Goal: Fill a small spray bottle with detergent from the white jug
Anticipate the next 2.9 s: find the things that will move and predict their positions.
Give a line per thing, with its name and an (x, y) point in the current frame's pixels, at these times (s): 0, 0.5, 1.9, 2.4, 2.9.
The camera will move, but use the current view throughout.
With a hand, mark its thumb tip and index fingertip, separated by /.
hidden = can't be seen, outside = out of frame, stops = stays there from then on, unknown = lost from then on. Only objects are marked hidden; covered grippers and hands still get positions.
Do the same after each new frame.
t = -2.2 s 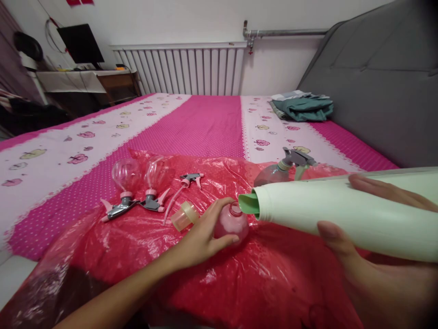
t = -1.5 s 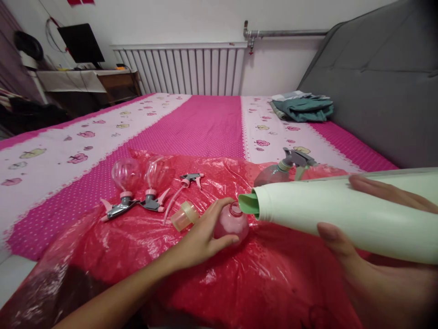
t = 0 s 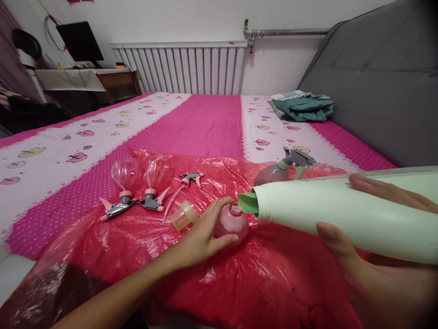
left hand: (239, 238)/(235, 201) (238, 238)/(236, 201) (237, 237)/(235, 201) (232, 230)/(230, 198) (231, 227)/(229, 195)
right hand: (310, 215)/(353, 179) (311, 217)/(354, 181) (347, 205)/(376, 183) unknown

